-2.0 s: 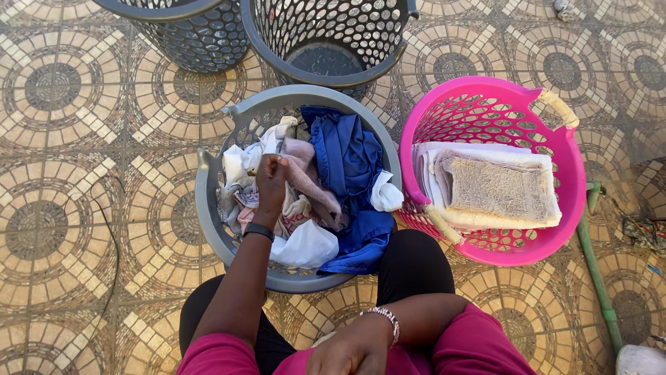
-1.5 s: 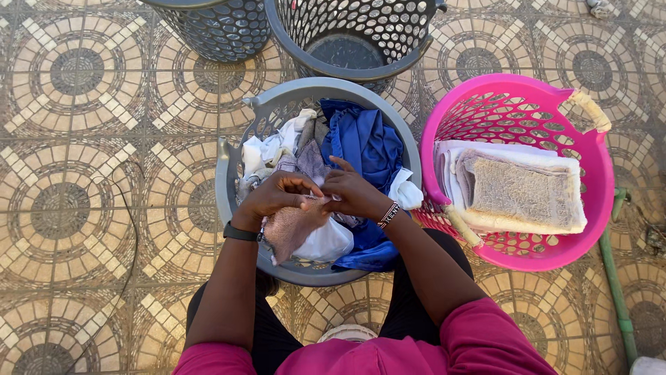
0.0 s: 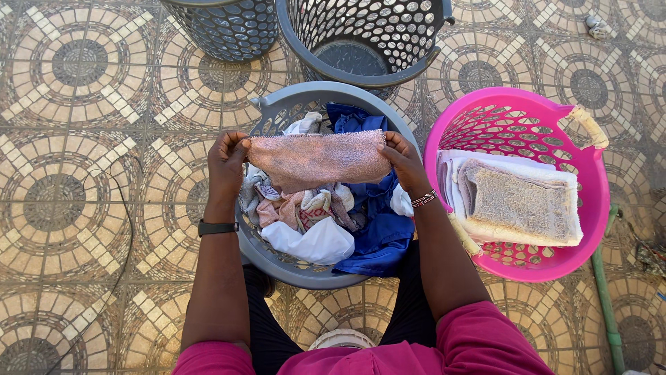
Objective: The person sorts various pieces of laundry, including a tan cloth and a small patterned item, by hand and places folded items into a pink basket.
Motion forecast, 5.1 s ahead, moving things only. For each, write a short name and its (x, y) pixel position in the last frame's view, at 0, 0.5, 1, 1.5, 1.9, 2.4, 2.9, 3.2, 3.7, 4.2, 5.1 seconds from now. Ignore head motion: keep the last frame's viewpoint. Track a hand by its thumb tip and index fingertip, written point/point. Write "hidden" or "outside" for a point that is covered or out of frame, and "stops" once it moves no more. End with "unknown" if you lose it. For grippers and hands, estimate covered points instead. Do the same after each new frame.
pink washcloth with dark stitched edge: (315, 158) (322, 151) (314, 155) (326, 169) (323, 153) (318, 192) (317, 174) (307, 183) (322, 170) (329, 185) (373, 173)
left hand: (247, 138)/(246, 140) (293, 144)/(290, 150) (272, 141)/(267, 147) (319, 156)/(319, 158) (334, 163)/(322, 154) (316, 167)/(317, 163) (299, 158)/(300, 158) (302, 159)/(304, 160) (294, 154)/(293, 154) (330, 173)/(331, 170) (340, 192)/(343, 195)
right hand: (378, 146)/(378, 143) (347, 152)/(350, 154) (353, 152)/(353, 154) (332, 165)/(332, 164) (335, 168)/(327, 161) (325, 188)/(333, 178) (337, 168)/(340, 163) (327, 185)/(331, 179) (357, 157)/(358, 155) (326, 179)/(327, 157) (405, 149)/(402, 152)

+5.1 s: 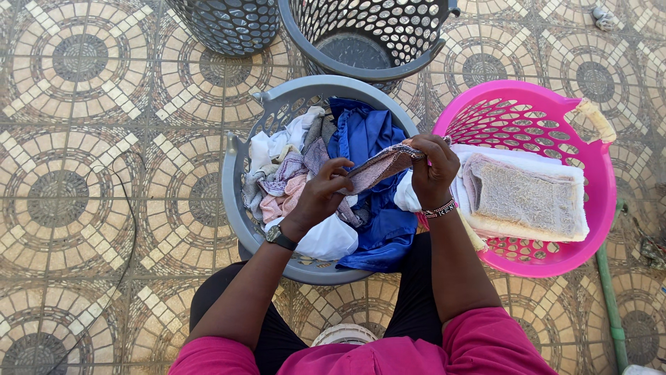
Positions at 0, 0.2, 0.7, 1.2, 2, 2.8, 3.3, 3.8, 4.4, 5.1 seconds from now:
pink washcloth with dark stitched edge: (380, 167) (386, 155) (388, 160) (358, 157) (364, 171) (335, 136) (338, 183) stops
left hand: (346, 186)/(349, 189) (351, 189)/(353, 182) (353, 195)/(357, 177) (310, 160)/(312, 154) (322, 167)/(321, 166) (284, 160)/(289, 149) (307, 198)/(312, 201) (321, 204)/(324, 190) (328, 210)/(326, 198) (328, 208)/(328, 198)
right hand: (413, 143)/(410, 146) (410, 144)/(404, 148) (416, 146)/(409, 147) (413, 134)/(410, 136) (406, 143)/(402, 146) (385, 150)/(379, 147) (376, 171)/(375, 171) (367, 158)/(374, 161) (372, 167)/(378, 169) (371, 172)/(377, 165)

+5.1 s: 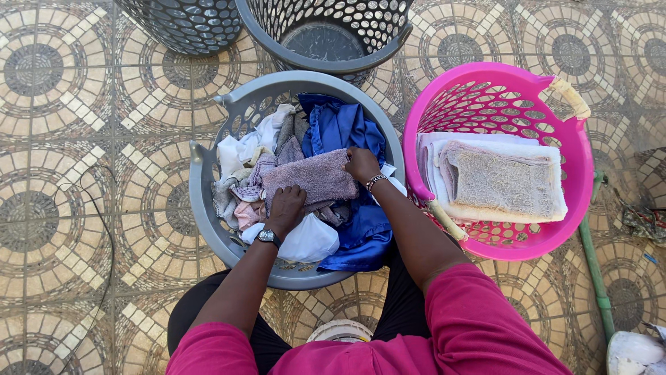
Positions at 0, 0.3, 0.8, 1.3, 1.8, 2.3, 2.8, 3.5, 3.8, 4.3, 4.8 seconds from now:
pink washcloth with dark stitched edge: (311, 179) (310, 179) (312, 179) (314, 180) (320, 186) (342, 137) (526, 172) (531, 180) (507, 179) stops
pink washcloth with grey stains: (290, 151) (290, 151) (290, 151) (290, 151) (290, 151) (290, 151) (290, 151) (290, 151) (290, 151) (290, 151) (222, 177)
left hand: (302, 209)/(302, 198) (303, 208)/(304, 202) (304, 204)/(303, 198) (318, 206)/(305, 199) (294, 186)/(283, 173) (298, 148)/(296, 145) (484, 189)/(489, 189) (461, 207)/(480, 199) (400, 205)/(410, 198) (284, 186)/(288, 178) (255, 180)/(247, 165)
right hand: (344, 167)/(350, 160) (345, 167)/(349, 158) (345, 166)/(349, 154) (349, 162)/(352, 147) (335, 161)/(336, 156) (394, 117)/(390, 113) (580, 187)/(576, 182) (548, 200)/(553, 187) (488, 186)/(517, 169) (327, 180)/(325, 176) (281, 171)/(284, 166)

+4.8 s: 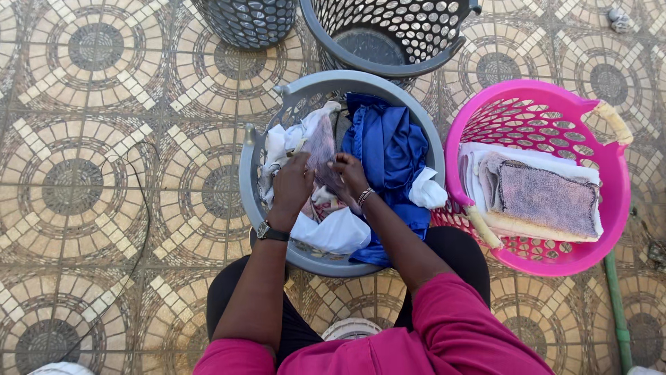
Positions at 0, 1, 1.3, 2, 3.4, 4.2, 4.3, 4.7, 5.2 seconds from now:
pink washcloth with grey stains: (323, 154) (357, 137) (361, 155) (379, 158) (348, 154) (357, 203) (353, 190) (327, 156) (330, 190)
left hand: (315, 169)/(308, 155) (371, 169)/(350, 148) (336, 148)/(323, 140) (341, 188)/(334, 190) (317, 156)/(305, 125) (337, 198)/(340, 176) (320, 183)/(324, 175) (301, 185)/(307, 189) (295, 215)/(300, 214)
right hand: (329, 166)/(332, 162) (390, 144)/(370, 146) (429, 130)/(409, 126) (436, 124)/(409, 119) (398, 141)/(408, 119) (367, 179)/(366, 173) (378, 159)/(378, 157) (386, 171)/(383, 173) (377, 190)/(375, 189)

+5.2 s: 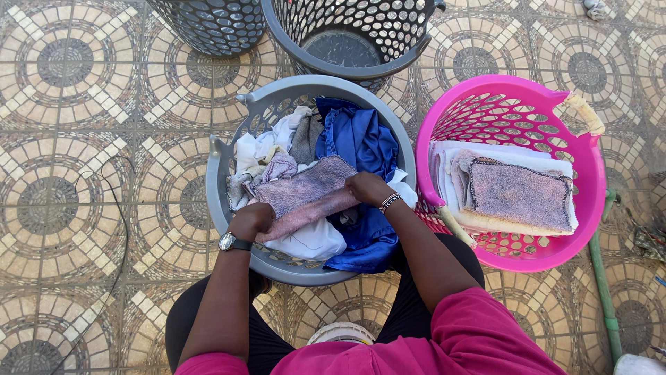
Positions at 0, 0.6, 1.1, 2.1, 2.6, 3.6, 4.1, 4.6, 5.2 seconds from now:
pink washcloth with grey stains: (306, 195) (303, 198) (289, 198) (304, 196) (308, 203) (311, 201) (322, 189) (336, 170) (323, 156)
left hand: (269, 222)/(275, 221) (263, 198)/(264, 195) (322, 204)/(323, 183) (305, 175)/(300, 176) (313, 185)/(306, 185) (316, 186)/(310, 185) (314, 204)/(304, 197) (292, 194)/(289, 189) (264, 163)/(257, 156)
right hand: (350, 192)/(348, 191) (334, 179)/(335, 179) (325, 186)/(324, 185) (326, 186)/(315, 171) (311, 194)/(311, 178) (316, 172)/(314, 180) (335, 165)/(336, 163) (388, 136)/(390, 137) (400, 129)/(406, 130)

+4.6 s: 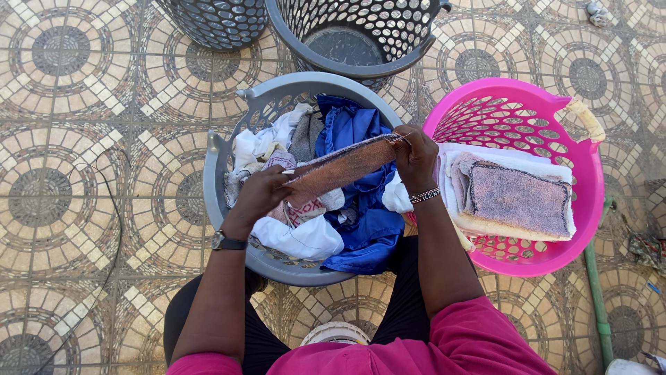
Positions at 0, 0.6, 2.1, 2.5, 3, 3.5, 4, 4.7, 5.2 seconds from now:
pink washcloth with grey stains: (339, 169) (326, 154) (328, 179) (333, 179) (312, 222) (311, 227) (311, 231) (338, 266) (339, 211)
left hand: (292, 192)/(290, 186) (265, 160)/(258, 152) (305, 177)/(303, 170) (258, 157)/(271, 168) (279, 161)/(287, 173) (283, 167)/(288, 181) (270, 158)/(277, 171) (90, 167)/(100, 166) (244, 153)/(245, 148)
right hand: (394, 136)/(396, 137) (405, 129)/(411, 130) (330, 162)/(331, 163) (330, 160)/(336, 164) (292, 219)/(317, 216) (287, 228)/(328, 213) (291, 237)/(325, 224) (339, 248)/(334, 257) (342, 171)/(342, 195)

